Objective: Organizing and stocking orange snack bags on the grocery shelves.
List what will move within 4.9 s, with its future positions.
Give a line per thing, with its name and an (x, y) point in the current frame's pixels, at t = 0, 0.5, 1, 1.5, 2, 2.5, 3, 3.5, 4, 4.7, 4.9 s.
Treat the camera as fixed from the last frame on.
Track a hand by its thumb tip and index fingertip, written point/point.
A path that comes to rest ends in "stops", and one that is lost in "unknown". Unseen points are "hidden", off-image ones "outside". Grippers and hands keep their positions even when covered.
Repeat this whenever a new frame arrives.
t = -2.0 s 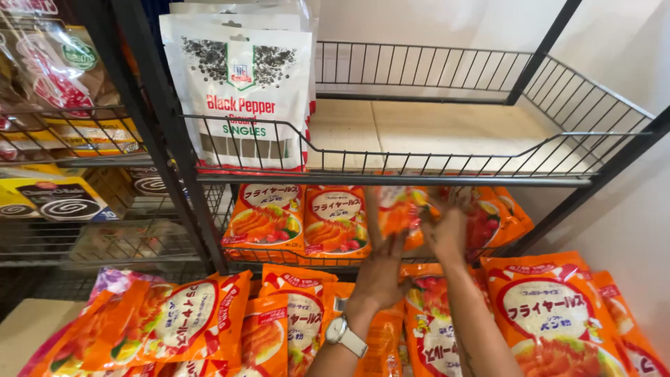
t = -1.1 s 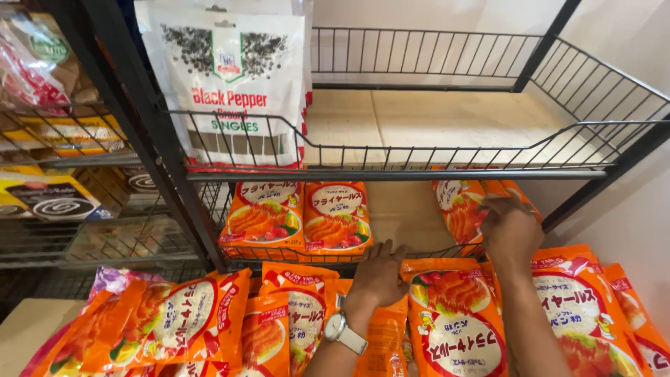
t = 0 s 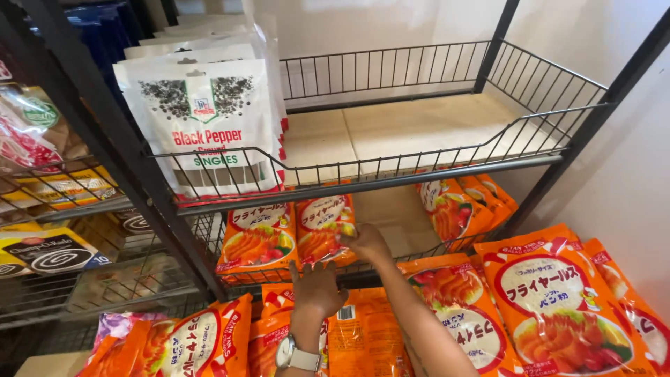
orange breadcrumb bag: (325, 226) (410, 213) (419, 210) (408, 211) stops
orange breadcrumb bag: (258, 237) (258, 237) (258, 237) (258, 237) (253, 233) (315, 218) (413, 214) (415, 214) (417, 209) (401, 212) (401, 212)
left hand: (344, 294)/(329, 266) (348, 290)/(331, 260) (334, 274)/(318, 242) (283, 261)/(251, 237) (262, 264)/(242, 252) (315, 249)/(303, 228) (339, 266)/(323, 240) (363, 268)/(349, 240) (383, 273)/(367, 238) (273, 259)/(253, 249) (271, 259)/(250, 252)
right hand: (335, 238)/(342, 236) (419, 204)/(430, 183) (439, 199)/(444, 179) (415, 200)/(421, 185) (277, 252)/(293, 247) (340, 219)/(340, 210) (434, 208)/(437, 187) (435, 221)/(434, 189) (436, 226)/(444, 184) (298, 246)/(302, 247) (283, 255)/(292, 258)

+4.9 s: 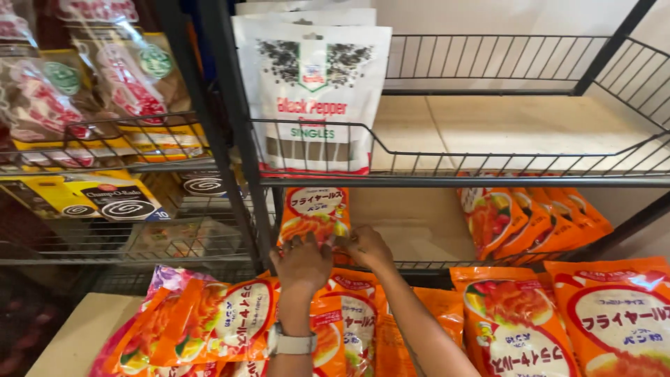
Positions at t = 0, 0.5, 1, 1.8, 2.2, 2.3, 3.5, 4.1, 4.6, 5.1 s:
orange breadcrumb bag: (314, 218) (373, 215) (475, 218) (489, 214) stops
orange breadcrumb bag: hidden (315, 218) (315, 218) (315, 218) (320, 218) (320, 219) (450, 222) (495, 221) stops
orange breadcrumb bag: (511, 330) (511, 330) (511, 330) (511, 330) (511, 330) (511, 330) (511, 330) (511, 330) (517, 350) (517, 332)
left hand: (329, 244)/(307, 232) (350, 244)/(328, 219) (405, 252)/(381, 218) (397, 262)/(374, 227) (299, 203)/(292, 194) (290, 205)/(282, 196) (345, 209)/(342, 203) (464, 257)/(458, 247) (485, 306)/(449, 272) (485, 279)/(467, 242)
right hand: (337, 241)/(345, 246) (397, 219)/(405, 220) (493, 216)/(502, 198) (409, 244)/(410, 226) (349, 237)/(354, 226) (341, 236)/(347, 224) (454, 214)/(468, 182) (489, 251)/(489, 239) (495, 297)/(497, 295) (512, 283)/(511, 282)

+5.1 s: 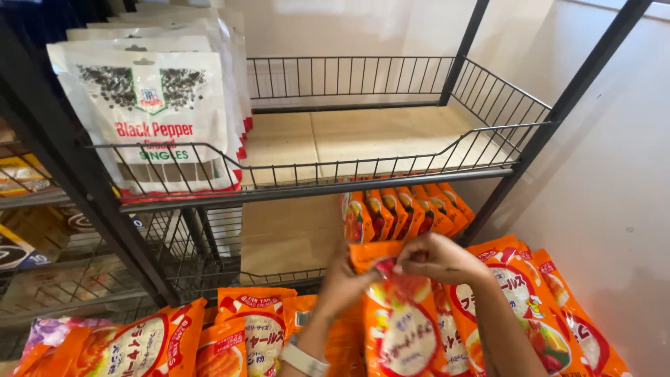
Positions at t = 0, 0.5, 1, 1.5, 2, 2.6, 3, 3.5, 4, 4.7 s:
orange breadcrumb bag: (400, 314) (313, 274) (305, 251) (291, 275) (299, 366) (322, 299) (332, 287) (334, 277) (304, 262) (315, 222)
left hand: (381, 273)/(366, 241) (259, 230)/(262, 229) (286, 229)/(298, 223) (311, 250)/(274, 249) (325, 341)/(308, 292) (312, 294)/(292, 274) (314, 295)/(294, 279) (296, 289)/(297, 260) (280, 229)/(249, 203) (331, 249)/(325, 246)
right hand: (402, 272)/(402, 271) (365, 278)/(361, 256) (353, 246)/(353, 230) (343, 255)/(360, 208) (334, 329)/(330, 312) (365, 281)/(366, 261) (362, 260)/(364, 233) (358, 258)/(361, 245) (349, 244)/(354, 230) (341, 203)/(354, 185)

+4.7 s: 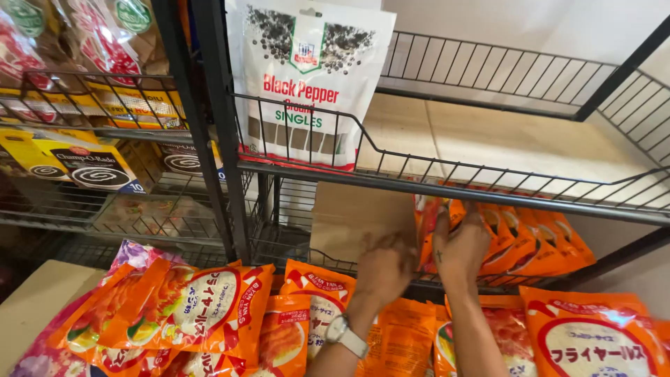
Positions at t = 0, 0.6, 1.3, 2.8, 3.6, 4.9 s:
orange breadcrumb bag: (431, 230) (429, 217) (447, 224) (468, 236) stops
orange breadcrumb bag: (400, 340) (400, 340) (400, 340) (428, 321) (402, 311) (387, 266)
left hand: (412, 255)/(405, 248) (429, 253)/(419, 214) (432, 257)/(430, 221) (374, 256)/(373, 308) (389, 270)/(395, 252) (378, 266)/(372, 246)
right hand: (442, 210)/(461, 193) (444, 242)/(453, 210) (464, 253)/(468, 231) (502, 363)/(475, 334) (437, 285)/(438, 278) (400, 278)/(399, 274)

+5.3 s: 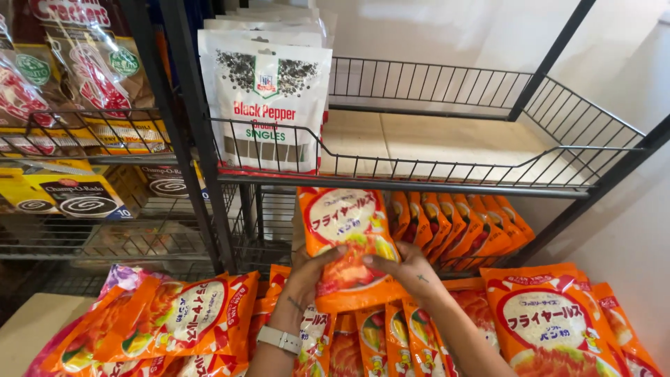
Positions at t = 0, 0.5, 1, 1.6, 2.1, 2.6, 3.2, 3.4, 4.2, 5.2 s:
orange breadcrumb bag: (350, 246) (363, 226) (366, 213) (368, 210) (374, 211) (378, 219) (378, 219) (378, 219) hidden hidden
orange breadcrumb bag: (546, 327) (546, 327) (546, 327) (546, 327) (546, 327) (539, 336) (509, 350) (474, 295) (363, 270) (366, 220)
left hand: (342, 250)/(341, 235) (348, 230)/(338, 212) (374, 258)/(362, 218) (379, 254)/(362, 220) (384, 253)/(369, 211) (432, 267)/(430, 240) (444, 293)/(429, 256) (411, 268)/(411, 245) (325, 228)/(346, 232) (376, 254)/(362, 210)
right hand: (367, 260)/(369, 250) (379, 227)/(394, 191) (379, 222)/(376, 191) (365, 221)/(378, 198) (387, 236)/(391, 213) (546, 277)/(556, 269) (510, 307)/(515, 294) (505, 268)/(505, 250) (387, 298)/(389, 248) (383, 217)/(375, 195)

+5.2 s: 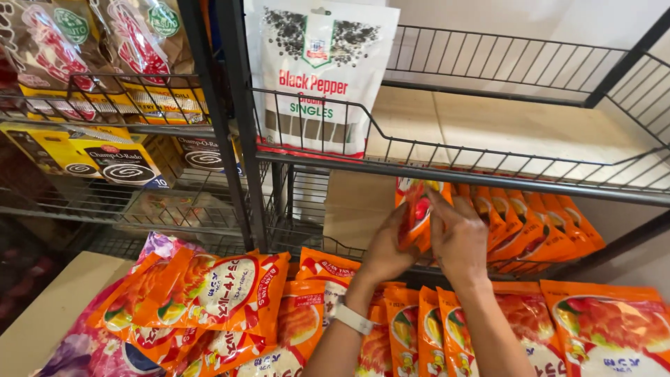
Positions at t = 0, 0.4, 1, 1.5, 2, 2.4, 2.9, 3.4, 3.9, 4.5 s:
orange breadcrumb bag: (417, 213) (412, 205) (408, 203) (407, 213) (422, 220) (432, 217) stops
orange breadcrumb bag: (612, 337) (612, 337) (612, 337) (612, 337) (612, 337) (612, 337) (614, 360) (609, 355) (600, 354) (608, 329)
left hand: (421, 249)/(408, 200) (420, 253)/(396, 192) (413, 254)/(395, 199) (402, 263)/(394, 254) (411, 266)/(404, 239) (448, 273)/(441, 243) outside/(575, 347) outside outside (538, 344)/(508, 282)
right hand: (437, 211)/(430, 186) (419, 219)/(415, 199) (414, 224)/(411, 207) (419, 229)/(414, 208) (430, 250)/(429, 216) (565, 257)/(575, 238) (618, 302)/(667, 286) (613, 306)/(634, 300) (595, 305)/(600, 297) outside

